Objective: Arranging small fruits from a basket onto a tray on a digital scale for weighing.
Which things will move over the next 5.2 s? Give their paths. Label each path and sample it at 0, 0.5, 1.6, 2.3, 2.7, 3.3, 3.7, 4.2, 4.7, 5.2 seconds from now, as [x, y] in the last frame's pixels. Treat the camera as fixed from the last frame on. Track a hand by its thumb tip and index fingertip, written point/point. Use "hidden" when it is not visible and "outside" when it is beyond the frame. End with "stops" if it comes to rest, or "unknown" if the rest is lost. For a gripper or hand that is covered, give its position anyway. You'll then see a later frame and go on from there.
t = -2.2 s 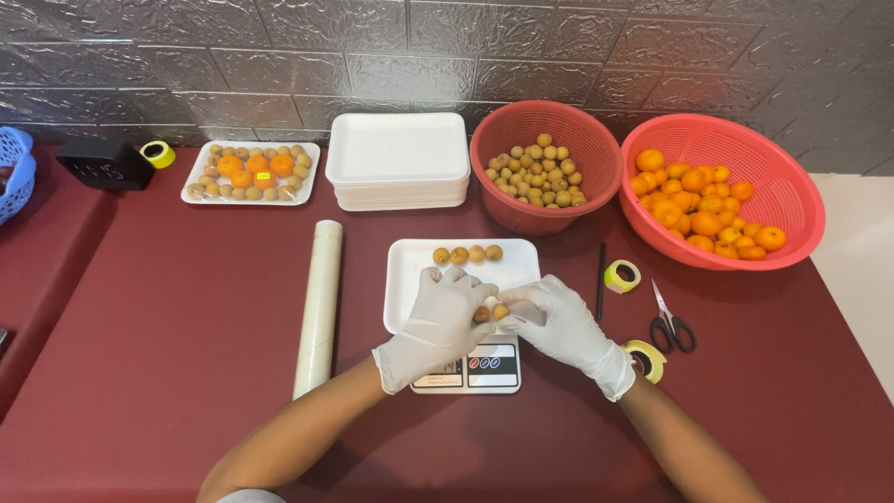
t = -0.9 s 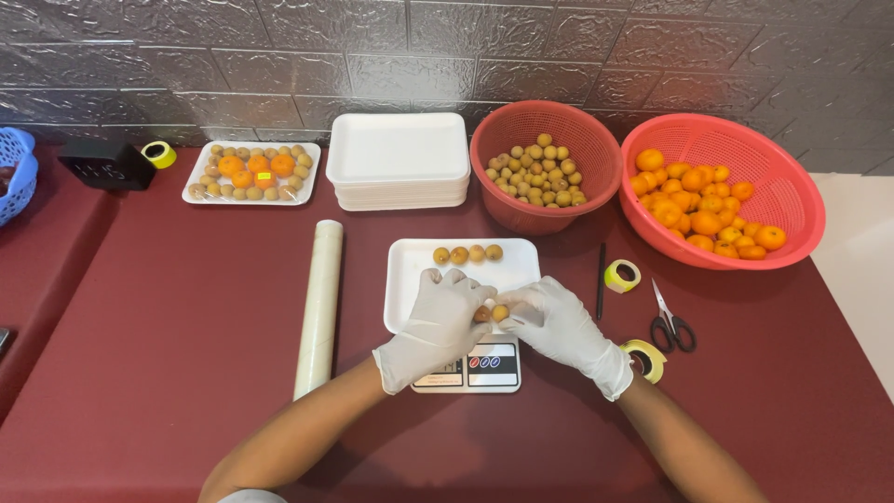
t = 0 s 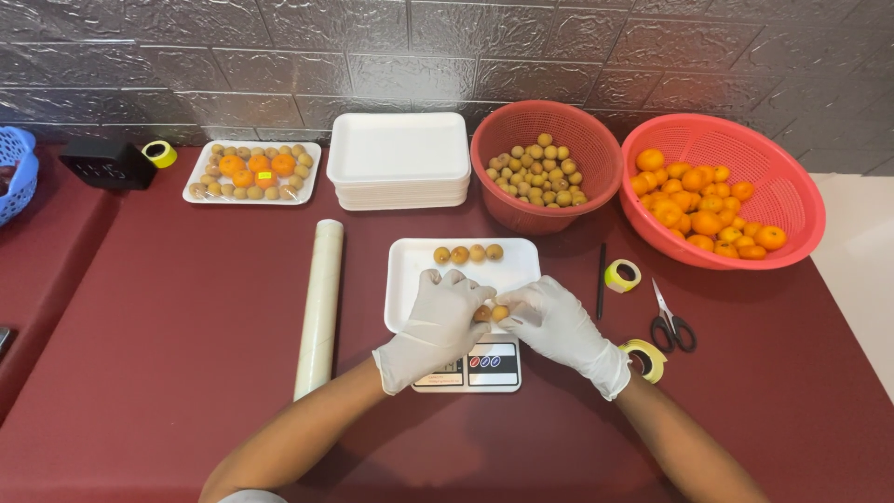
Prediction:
left hand: [484, 331]/[487, 302] [483, 332]/[487, 301] [485, 333]/[489, 300] [490, 323]/[494, 285] [520, 215]/[521, 199] [539, 173]/[539, 170] [543, 181]/[535, 167] [556, 173]/[547, 172] [548, 169]/[544, 165] [500, 188]/[500, 171]
right hand: [497, 326]/[498, 301] [494, 324]/[496, 296] [500, 327]/[499, 300] [506, 318]/[506, 292] [555, 216]/[556, 195] [566, 180]/[567, 168] [562, 183]/[565, 173] [563, 179]/[563, 173] [560, 168]/[556, 159] [501, 186]/[504, 159]

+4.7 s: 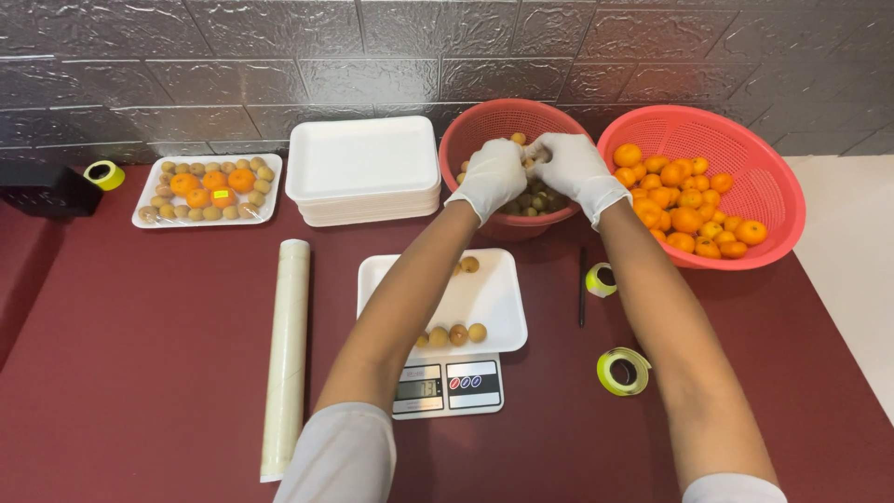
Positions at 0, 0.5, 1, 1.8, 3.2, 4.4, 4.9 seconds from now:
brown spotted longan: hidden [473, 180] [398, 247] [388, 268] [391, 270] hidden hidden
left hand: [521, 171]/[518, 165] [469, 197]/[469, 179] [392, 272]/[391, 250] [387, 286]/[378, 271] [389, 292]/[386, 266] [458, 224]/[459, 208] [515, 175]/[514, 169]
right hand: [534, 169]/[529, 159] [469, 197]/[471, 167] [401, 264]/[392, 246] [391, 269]/[392, 261] [394, 272]/[388, 264] [481, 211]/[478, 200] [538, 146]/[532, 135]

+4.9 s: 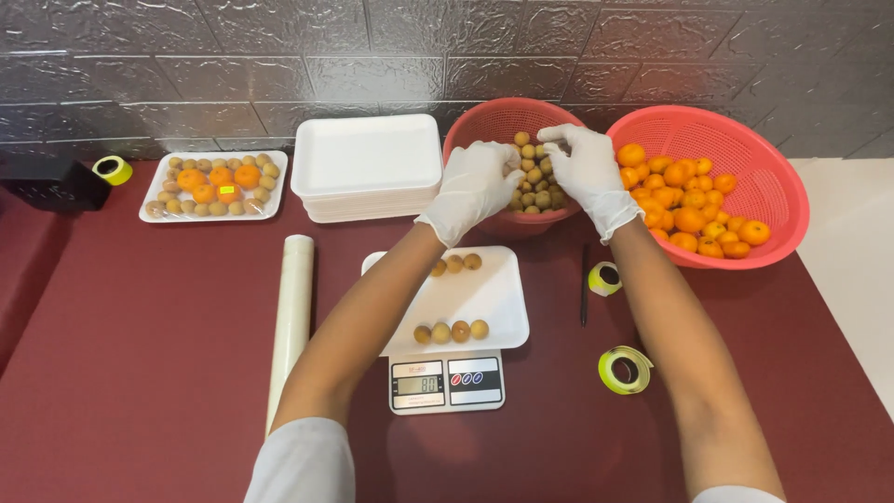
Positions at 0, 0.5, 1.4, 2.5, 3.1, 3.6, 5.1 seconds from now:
golden-brown longan: hidden hidden [523, 160] [412, 242] [390, 291] [389, 320] [394, 340]
left hand: [520, 175]/[520, 169] [524, 176]/[525, 169] [520, 170]/[529, 157] [404, 262]/[406, 247] [386, 311]/[381, 294] [384, 343]/[385, 323] [391, 357]/[391, 338]
right hand: [544, 146]/[538, 135] [552, 164]/[547, 161] [529, 165]/[528, 152] [420, 249]/[415, 225] [399, 301]/[393, 280] [397, 327]/[392, 312] [397, 335]/[396, 332]

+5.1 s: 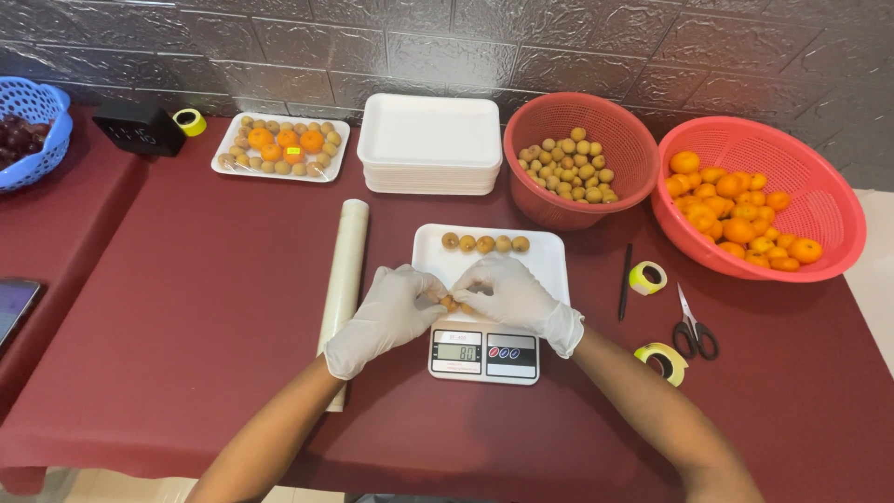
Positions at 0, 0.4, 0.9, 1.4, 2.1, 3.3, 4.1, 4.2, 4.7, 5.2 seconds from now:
left hand: [444, 317]/[446, 300] [442, 318]/[443, 300] [444, 316]/[444, 298] [444, 317]/[446, 299] [444, 316]/[445, 294] [449, 317]/[448, 297] [452, 315]/[448, 292] [452, 314]/[448, 289] [472, 290]/[472, 268] [564, 177]/[561, 168]
right hand: [452, 297]/[451, 295] [451, 296]/[450, 294] [454, 289]/[454, 290] [457, 287]/[456, 286] [457, 290]/[454, 288] [462, 286]/[459, 283] [463, 288]/[461, 285] [464, 287]/[461, 283] [486, 271]/[482, 263] [571, 174]/[570, 157]

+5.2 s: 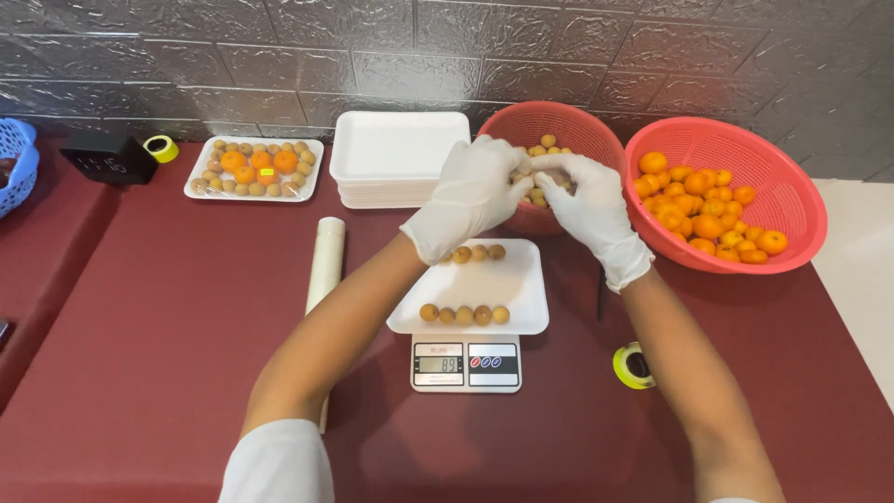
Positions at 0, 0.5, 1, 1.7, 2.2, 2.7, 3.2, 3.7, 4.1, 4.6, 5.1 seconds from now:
small yellow longan: hidden hidden hidden hidden [519, 148] [441, 193] [405, 238] [408, 249] stops
left hand: [528, 185]/[525, 176] [527, 170]/[526, 169] [544, 165]/[536, 155] [544, 166]/[538, 169] [522, 156]/[525, 141] [439, 206]/[437, 191] [397, 260]/[392, 238] [399, 264]/[397, 250] stops
right hand: [534, 182]/[531, 166] [538, 176]/[540, 166] [550, 171]/[550, 171] [555, 174]/[554, 174] [520, 158]/[519, 137] [438, 202]/[435, 180] [412, 247]/[406, 232] [411, 250]/[405, 244] [408, 252]/[405, 245] [408, 253]/[404, 246] [407, 250]/[399, 241]

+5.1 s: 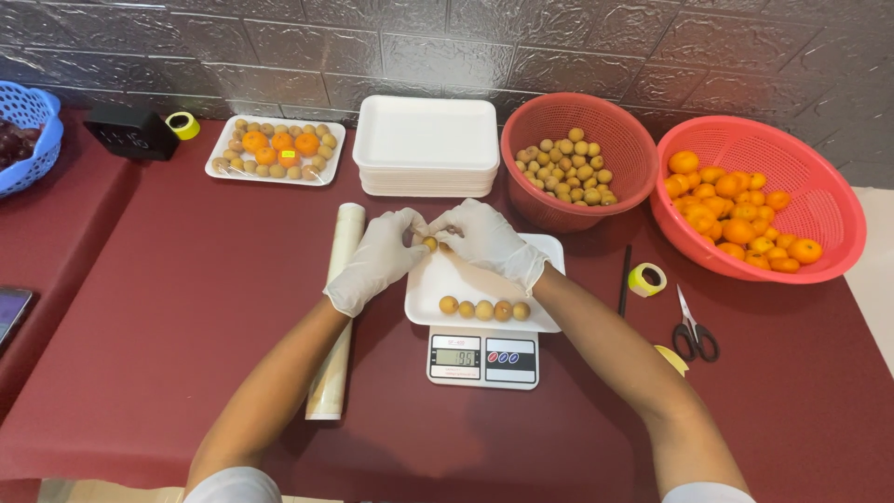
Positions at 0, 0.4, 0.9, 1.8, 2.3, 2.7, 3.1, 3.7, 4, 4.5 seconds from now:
left hand: [425, 255]/[422, 237] [426, 255]/[424, 237] [427, 257]/[426, 237] [463, 242]/[465, 226] [541, 248]/[543, 235] [568, 162]/[564, 157] [556, 152]/[552, 151] [562, 157]/[552, 161] [559, 154]/[551, 151] [558, 137]/[562, 128]
right hand: [431, 241]/[424, 231] [438, 239]/[430, 230] [437, 237]/[428, 229] [495, 241]/[487, 229] [582, 238]/[576, 227] [590, 161]/[587, 143] [562, 153]/[556, 145] [559, 167]/[549, 162] [562, 156]/[548, 147] [569, 140]/[565, 126]

